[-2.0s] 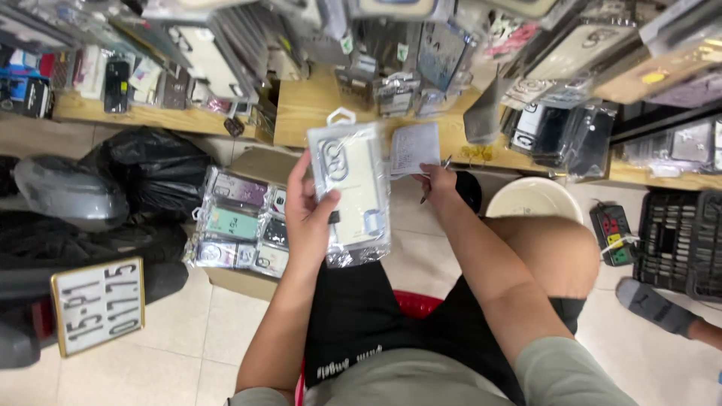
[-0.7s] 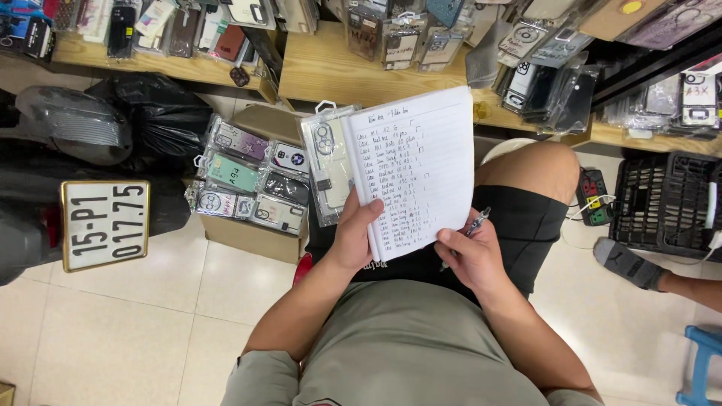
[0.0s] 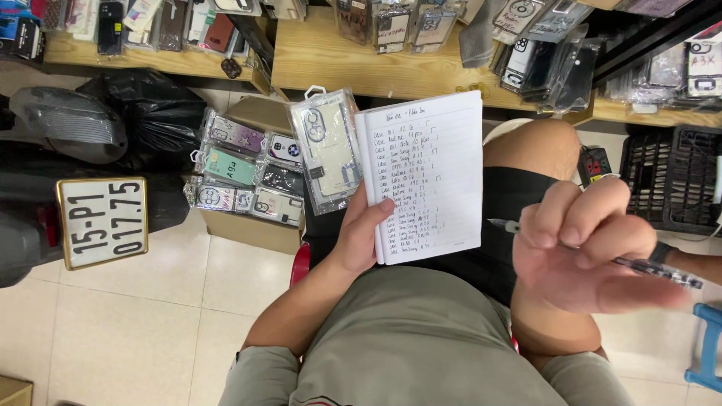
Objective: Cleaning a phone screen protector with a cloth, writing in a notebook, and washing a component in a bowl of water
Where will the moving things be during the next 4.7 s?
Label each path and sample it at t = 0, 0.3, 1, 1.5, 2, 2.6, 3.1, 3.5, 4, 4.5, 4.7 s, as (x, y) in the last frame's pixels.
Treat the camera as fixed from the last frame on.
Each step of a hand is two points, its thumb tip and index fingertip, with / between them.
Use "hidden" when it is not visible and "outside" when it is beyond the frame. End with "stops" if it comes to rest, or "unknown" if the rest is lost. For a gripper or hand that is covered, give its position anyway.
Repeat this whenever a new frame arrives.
white lined notebook: (424, 177) (430, 182) (429, 193) (428, 194) (423, 196) (421, 197) (420, 186) (428, 180) (411, 147) (437, 96) (427, 98)
ballpoint pen: (598, 254) (483, 225) (456, 237) (474, 231) (498, 230) (495, 228) (493, 203) (466, 195) (484, 169) hidden hidden
left hand: (390, 202)/(395, 168) (391, 203)/(401, 176) (404, 213)/(411, 189) (399, 215)/(407, 188) (392, 216)/(400, 189) (392, 218)/(401, 189) (394, 194)/(402, 173) (413, 185)/(415, 168) (389, 162)/(393, 140) (315, 156)/(293, 149) (327, 168)/(316, 165)
right hand: (682, 295)/(589, 261) (564, 245)/(471, 209) (418, 214)/(428, 211) (444, 210)/(442, 200) (444, 196)/(453, 211) (443, 192)/(454, 212) (480, 175)/(477, 147) (454, 168)/(457, 188) (447, 170)/(440, 153) (449, 100)/(458, 93) (436, 99)/(446, 104)

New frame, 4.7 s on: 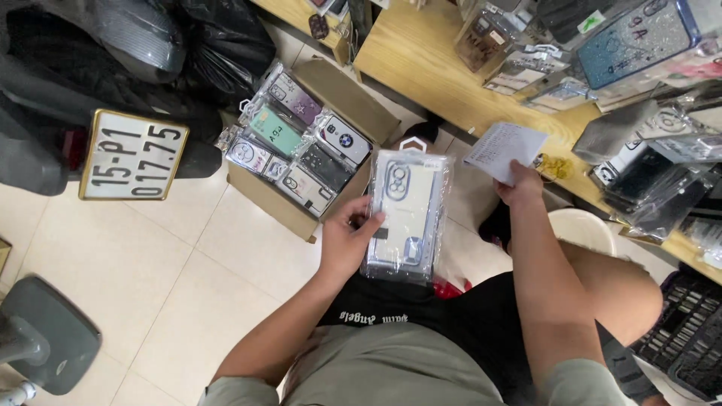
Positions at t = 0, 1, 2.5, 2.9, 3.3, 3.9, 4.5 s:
cream phone case in clear packaging: (406, 214) (281, 131) (293, 96) stops
white lined notebook: (505, 151) (519, 127) (527, 131) stops
dark phone case in plastic sleeve: (640, 178) (640, 178) (640, 178) (640, 178) (640, 178) (640, 178) (624, 179)
left hand: (385, 216)/(373, 202) (259, 158)/(257, 163) (324, 143)/(327, 139) (399, 146)/(404, 134) (456, 176)/(459, 169) (470, 165)/(454, 158) (482, 179)/(463, 164)
right hand: (515, 157)/(521, 163) (514, 147)/(538, 137) (632, 258)/(632, 256) (595, 245)/(602, 228) (627, 250)/(595, 236) (612, 187)/(642, 181) (608, 197)/(625, 198)

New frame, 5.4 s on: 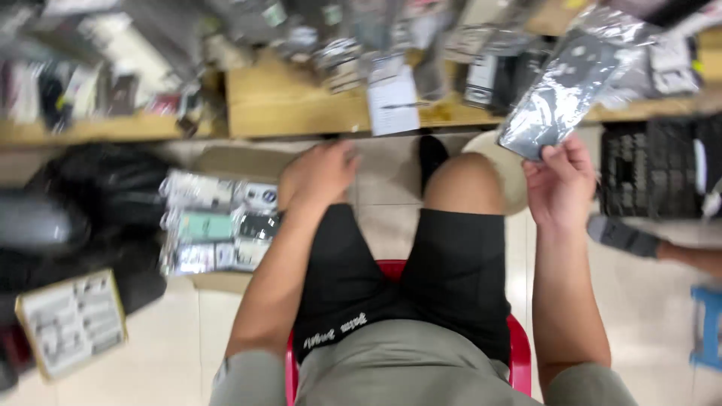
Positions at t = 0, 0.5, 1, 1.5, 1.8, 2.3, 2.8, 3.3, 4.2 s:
dark phone case in plastic sleeve: (561, 92) (370, 82) (370, 83) (357, 103) (355, 115) (355, 117) (355, 110) (355, 107) (337, 112)
gray cloth: (432, 70) (432, 70) (432, 70) (432, 70) (427, 77) (430, 78) (423, 90) (409, 81) (503, 168)
left hand: (356, 159)/(350, 156) (297, 90)/(334, 77) (325, 79)/(365, 57) (334, 95)/(365, 72) (330, 107)/(375, 78) (330, 108)/(375, 79) (347, 97)/(362, 73) (341, 104)/(358, 75) (331, 107)/(330, 98)
right hand: (544, 149)/(563, 139) (380, 116)/(381, 104) (451, 80)/(459, 83) (449, 45)/(440, 55) (445, 49)/(421, 61) (441, 61)/(438, 58) (437, 66)/(435, 60) (431, 67)/(433, 84) (516, 166)/(512, 176)

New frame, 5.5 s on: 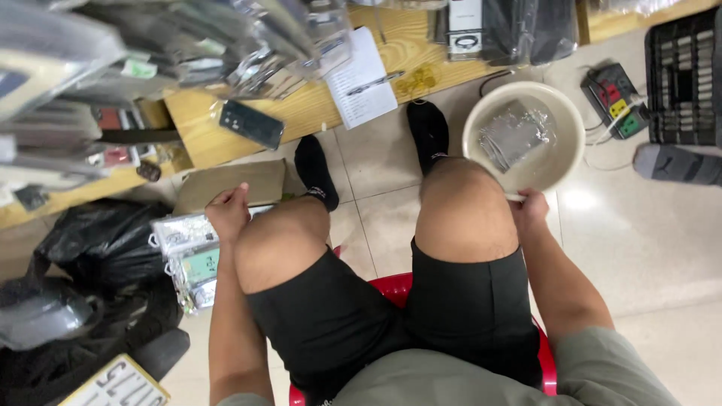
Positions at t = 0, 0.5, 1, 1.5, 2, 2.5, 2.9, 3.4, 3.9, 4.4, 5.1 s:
gray cloth: (514, 135) (582, 155) (625, 214) (415, 242) (390, 276) (373, 270) (374, 279) (374, 248) (378, 245) (382, 232) (382, 234)
cream plastic basin: (523, 141) (610, 152) (674, 179) (424, 220) (385, 255) (381, 257) (374, 266) (385, 239) stops
left hand: (242, 185)/(242, 191) (233, 272)/(233, 243) (251, 288)/(219, 259) (273, 317)/(255, 264) (288, 284)/(269, 258) (289, 247)/(280, 219) (295, 248)/(281, 221) (297, 247)/(282, 218) stops
right hand: (517, 189)/(528, 190) (622, 225)/(630, 220) outside (500, 293)/(505, 277) (451, 303)/(454, 276) (428, 338)/(432, 305) (415, 367)/(435, 378) (352, 283)/(351, 282) (350, 274)/(348, 274) (352, 283)/(354, 283) (368, 282)/(370, 285)

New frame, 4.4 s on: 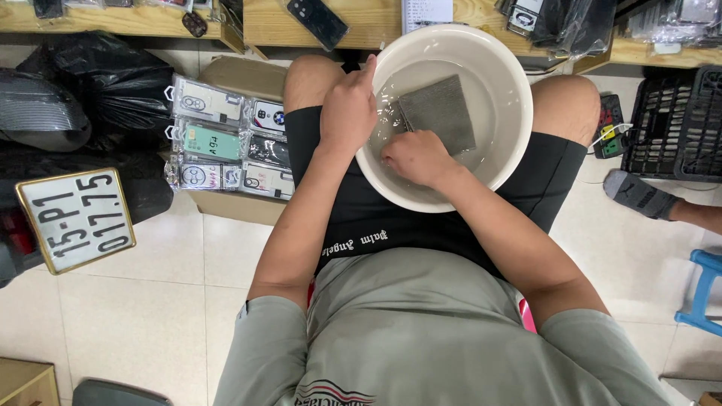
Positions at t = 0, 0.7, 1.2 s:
right hand: (391, 157)/(389, 163) (408, 158)/(404, 167) (401, 162)/(386, 170)

